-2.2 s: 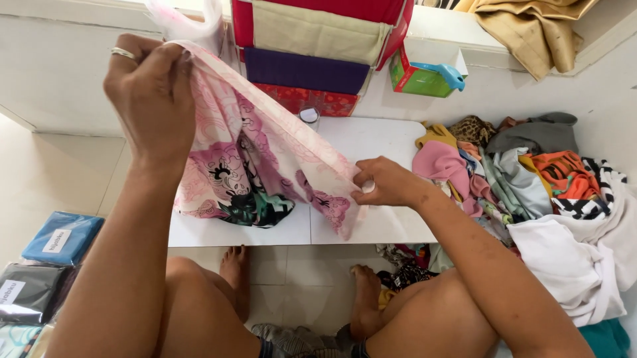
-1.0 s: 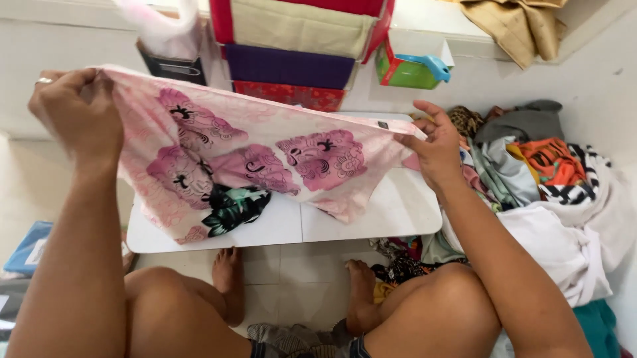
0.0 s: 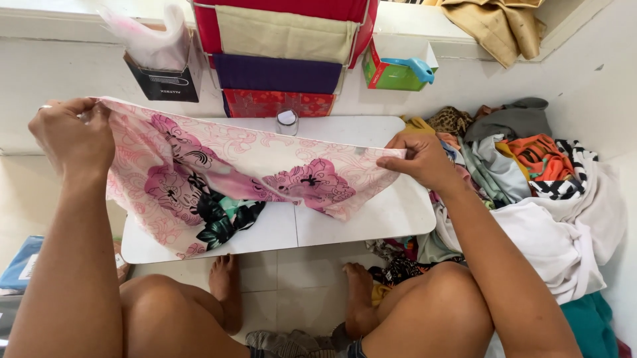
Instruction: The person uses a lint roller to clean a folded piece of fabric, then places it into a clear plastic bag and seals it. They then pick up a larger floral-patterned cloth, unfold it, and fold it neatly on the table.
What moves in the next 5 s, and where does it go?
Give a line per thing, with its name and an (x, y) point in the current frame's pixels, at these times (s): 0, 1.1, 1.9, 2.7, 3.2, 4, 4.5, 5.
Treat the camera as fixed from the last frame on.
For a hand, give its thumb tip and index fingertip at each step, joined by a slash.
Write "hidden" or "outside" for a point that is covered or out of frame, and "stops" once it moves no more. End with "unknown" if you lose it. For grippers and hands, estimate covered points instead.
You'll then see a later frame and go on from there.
pink floral cloth: (239, 174) (234, 200) stops
left hand: (102, 103)/(98, 101) (135, 197)/(122, 192) (143, 198)/(129, 194) (122, 178)/(113, 183) (150, 176)/(147, 180) (154, 178)/(151, 178) (154, 180)/(152, 178) (145, 178)/(141, 179)
right hand: (378, 161)/(392, 165) (353, 213)/(340, 204) (333, 188)/(319, 188) (360, 136)/(352, 137) (333, 183)/(332, 176) (340, 198)/(339, 190) (341, 189)/(335, 178) (348, 174)/(351, 169)

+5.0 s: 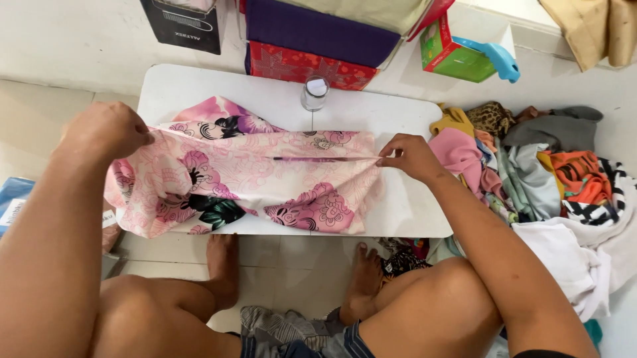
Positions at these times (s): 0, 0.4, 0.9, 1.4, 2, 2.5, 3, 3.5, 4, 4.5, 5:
pink floral cloth: (249, 177) (269, 159) (329, 150) (345, 175) (338, 176) (328, 180) (328, 183) (327, 182) (332, 181) stops
left hand: (149, 137)/(144, 137) (159, 100)/(150, 102) (253, 79)/(240, 87) (189, 23)/(195, 38) (319, 116)/(321, 112) (341, 145)/(342, 146) (348, 163)/(345, 155) (344, 154)/(343, 146) (354, 160)/(353, 155) (358, 153)/(360, 147) (358, 147)/(356, 141)
right hand: (376, 164)/(380, 158) (436, 128)/(438, 125) (580, 110)/(570, 112) (561, 129)/(568, 139) (436, 129)/(440, 121) (351, 153)/(349, 154) (351, 149)/(348, 153) (355, 147)/(353, 152) (359, 148)/(354, 149) (360, 144)/(360, 146) (366, 139)/(363, 142)

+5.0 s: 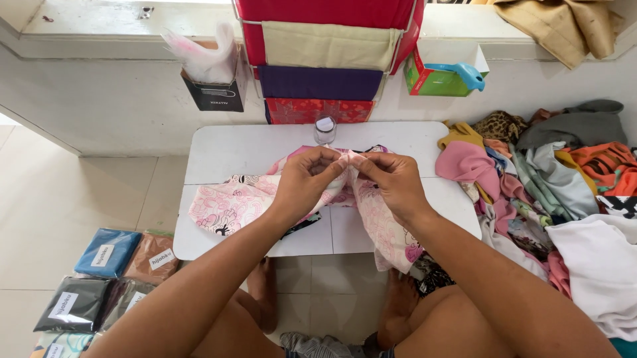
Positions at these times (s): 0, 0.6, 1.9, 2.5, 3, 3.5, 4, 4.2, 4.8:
pink floral cloth: (333, 192) (346, 202) (307, 204) (307, 200) (307, 198) (308, 199) (308, 198) (306, 199) (299, 208)
left hand: (346, 162)/(346, 158) (347, 184)/(336, 176) (297, 259)/(289, 264) (305, 253)/(298, 250) (305, 252)/(299, 249) (306, 253)/(299, 252) (301, 245)/(292, 244) (295, 234)/(290, 233) (224, 166)/(212, 169)
right hand: (350, 154)/(349, 157) (378, 148)/(339, 179) (331, 263)/(331, 247) (318, 251)/(328, 225) (316, 250)/(318, 241) (318, 253)/(330, 245) (320, 246)/(331, 245) (320, 246)/(330, 239) (358, 231)/(366, 224)

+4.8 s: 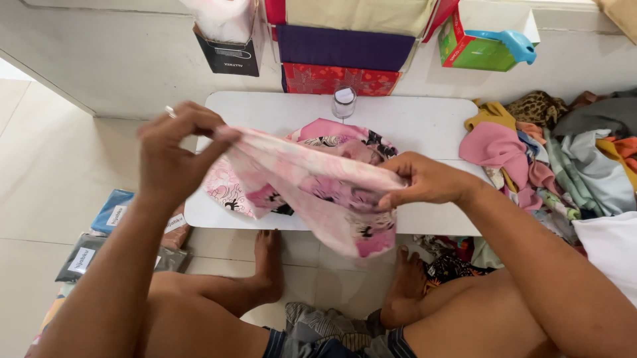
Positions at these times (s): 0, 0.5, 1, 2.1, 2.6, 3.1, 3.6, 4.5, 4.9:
pink floral cloth: (314, 182) (268, 157) (301, 169) (317, 186) (314, 186) (297, 207) (292, 191) (296, 208) (305, 196)
left hand: (237, 132)/(224, 134) (53, 43)/(41, 62) (116, 68)/(110, 83) (160, 60)/(153, 73) (157, 62)/(154, 75) (167, 71)/(160, 82) (137, 71)/(135, 84) (161, 77)/(157, 91) (154, 75)/(153, 83)
right hand: (374, 210)/(383, 204) (402, 196)/(419, 180) (517, 164)/(484, 159) (468, 239)/(517, 213) (487, 257)/(515, 230) (466, 299)/(482, 291) (445, 221)/(457, 211) (466, 248)/(508, 229) (489, 204)/(481, 197)

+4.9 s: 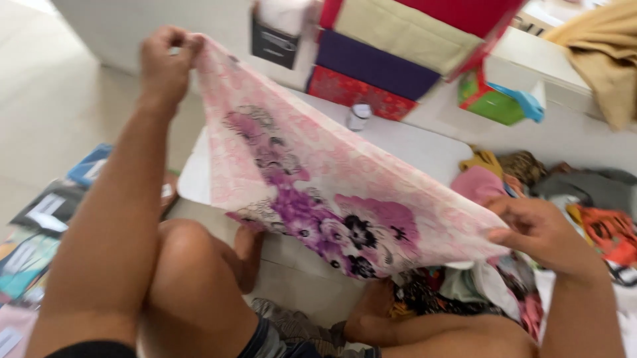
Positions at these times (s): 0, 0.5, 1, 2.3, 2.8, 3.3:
pink floral cloth: (318, 189) (306, 186) (287, 175) (285, 173) (280, 171) (275, 167)
left hand: (198, 36)/(194, 44) (196, 42)/(186, 50) (191, 32)/(180, 40) (187, 44)/(178, 46) (190, 42)/(181, 47) (184, 36)/(170, 42)
right hand: (486, 234)/(478, 227) (457, 284)/(478, 266) (425, 269)/(438, 266) (429, 240)/(442, 239) (421, 204)/(428, 193) (396, 199)/(401, 186)

